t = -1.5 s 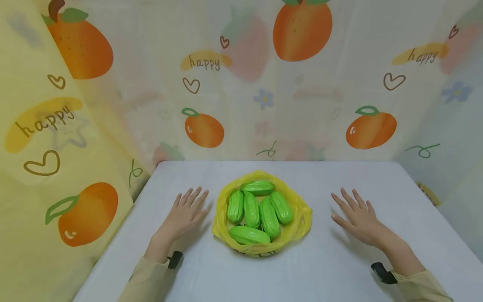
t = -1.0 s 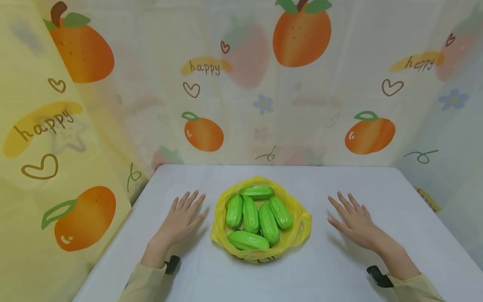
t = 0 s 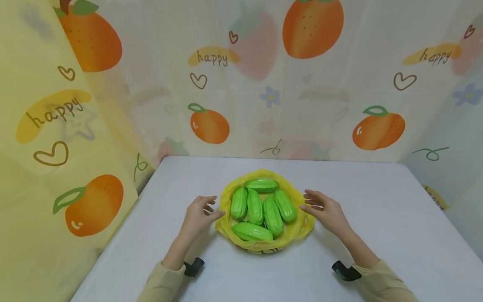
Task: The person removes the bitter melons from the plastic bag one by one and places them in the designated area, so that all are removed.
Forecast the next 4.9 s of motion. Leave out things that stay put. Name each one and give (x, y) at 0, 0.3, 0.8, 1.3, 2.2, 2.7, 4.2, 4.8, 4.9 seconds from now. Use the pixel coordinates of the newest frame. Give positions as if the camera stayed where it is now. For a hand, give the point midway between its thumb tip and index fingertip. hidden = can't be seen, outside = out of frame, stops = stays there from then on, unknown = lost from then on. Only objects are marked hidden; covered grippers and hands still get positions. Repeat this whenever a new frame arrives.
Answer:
green bitter melon: (285, 206) (285, 206) (285, 206) (285, 206) (284, 207) (287, 202) (310, 191) (319, 191) (321, 191)
right hand: (298, 198) (290, 199) (285, 200) (281, 202) (281, 204) (285, 199) (307, 189) (316, 189) (317, 190)

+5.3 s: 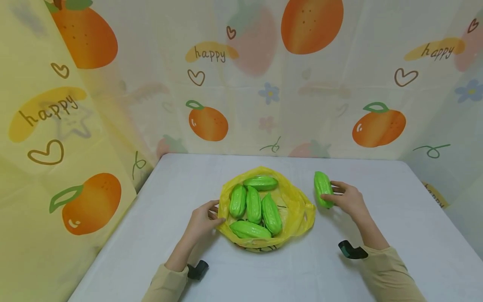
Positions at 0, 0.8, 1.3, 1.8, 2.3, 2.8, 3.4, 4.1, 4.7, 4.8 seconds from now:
green bitter melon: (324, 190) (330, 193) stops
right hand: (320, 189) (326, 192) (329, 192) (329, 192) (329, 192) (330, 191) (332, 192) (337, 189) (330, 184) (327, 183)

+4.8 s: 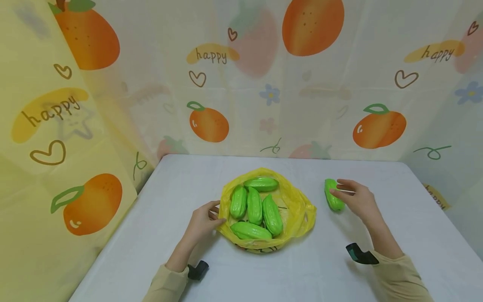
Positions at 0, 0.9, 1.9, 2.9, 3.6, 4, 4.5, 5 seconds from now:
green bitter melon: (272, 216) (272, 216) (272, 216) (272, 215) (271, 215) (272, 215) (275, 214) (282, 207)
right hand: (328, 184) (300, 189) (279, 203) (268, 210) (268, 212) (268, 212) (272, 210) (279, 204)

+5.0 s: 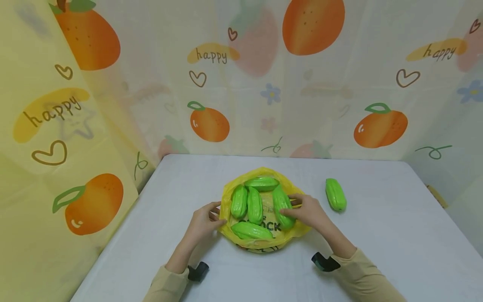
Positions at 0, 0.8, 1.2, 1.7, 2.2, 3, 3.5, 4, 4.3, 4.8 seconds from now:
green bitter melon: (283, 207) (300, 195) (307, 191) (317, 188) (326, 187) (339, 186) (345, 187) (352, 189) (355, 190) (356, 193)
right hand: (279, 203) (295, 191) (303, 188) (313, 185) (322, 184) (335, 183) (343, 183) (350, 185) (354, 187) (355, 189)

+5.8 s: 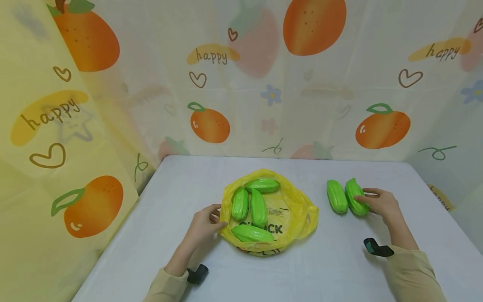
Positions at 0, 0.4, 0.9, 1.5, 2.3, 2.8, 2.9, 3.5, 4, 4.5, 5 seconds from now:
right hand: (354, 193) (355, 194) (356, 194) (362, 195) (349, 194) (329, 192) (324, 192) (299, 191) (283, 198) (270, 209) (263, 218)

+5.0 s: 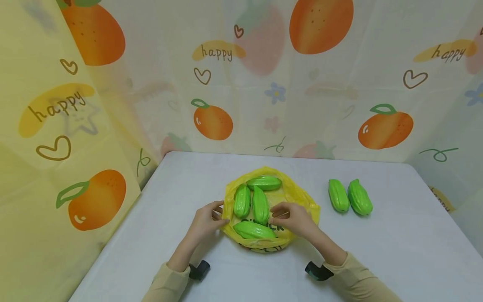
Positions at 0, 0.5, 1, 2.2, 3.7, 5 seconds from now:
green bitter melon: (254, 231) (254, 231) (253, 231) (253, 232) (262, 220) (298, 194)
right hand: (265, 215) (261, 222) (258, 226) (255, 232) (262, 219) (300, 195)

